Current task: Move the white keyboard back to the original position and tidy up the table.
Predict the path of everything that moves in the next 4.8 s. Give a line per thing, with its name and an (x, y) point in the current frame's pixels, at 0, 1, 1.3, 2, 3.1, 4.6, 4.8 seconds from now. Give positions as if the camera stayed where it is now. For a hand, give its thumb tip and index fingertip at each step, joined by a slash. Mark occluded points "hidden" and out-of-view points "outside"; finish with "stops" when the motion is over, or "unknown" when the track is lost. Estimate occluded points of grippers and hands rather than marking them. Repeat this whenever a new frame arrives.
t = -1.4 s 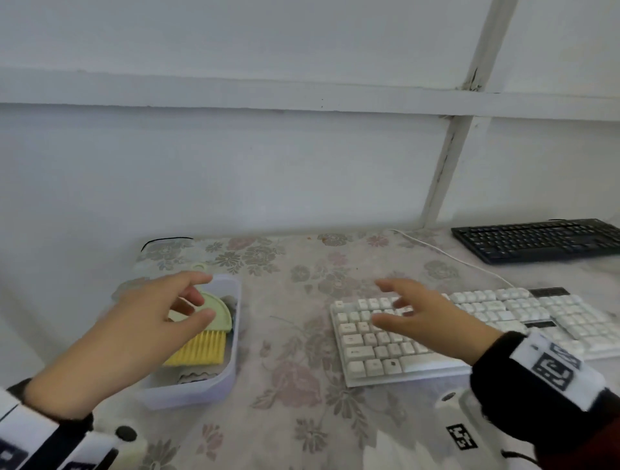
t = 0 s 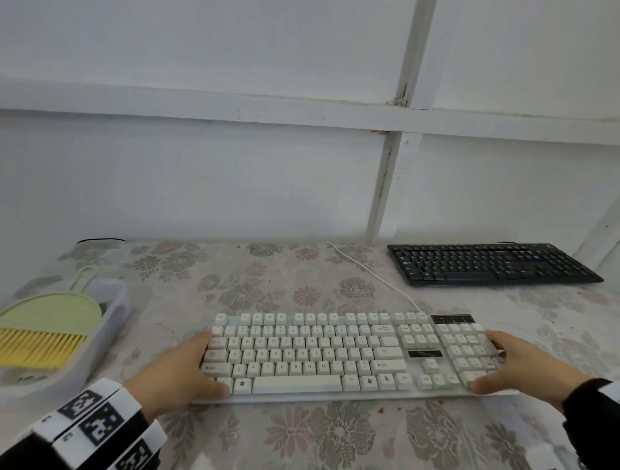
white keyboard: (344, 354) (288, 295) (288, 281) (288, 262) stops
plastic tray with green dustpan and yellow brush: (48, 339) (48, 339) (48, 339) (48, 339) (48, 339) (76, 305) (100, 285)
left hand: (229, 402)/(234, 347) (193, 329)/(176, 285) (200, 310)/(182, 272) (216, 279)/(193, 252) (152, 406)/(164, 332) (24, 341)/(56, 286) (65, 315)/(85, 269)
right hand: (471, 396)/(467, 353) (378, 316)/(384, 294) (370, 303)/(377, 285) (361, 280)/(378, 264) (372, 332)/(370, 298) (50, 337)/(120, 280) (82, 308)/(132, 269)

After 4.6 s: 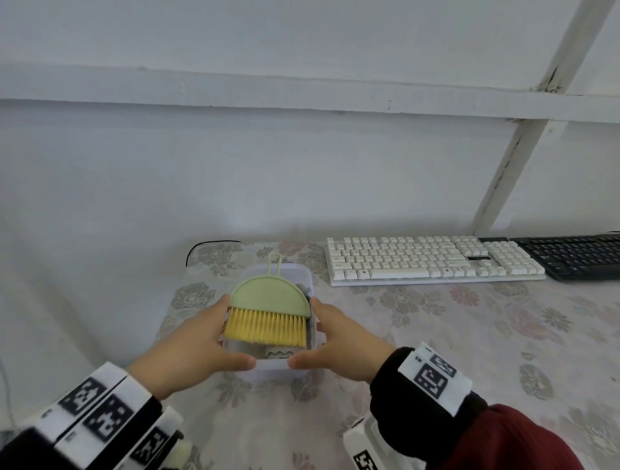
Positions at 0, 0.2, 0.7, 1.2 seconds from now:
plastic tray with green dustpan and yellow brush: (270, 317) (276, 296) (284, 270) (283, 267)
left hand: (264, 360)/(260, 298) (268, 328)/(266, 277) (276, 285)/(273, 254) (277, 282)/(272, 254)
right hand: (284, 354)/(308, 288) (291, 321)/(308, 275) (297, 282)/(310, 255) (299, 281)/(310, 257)

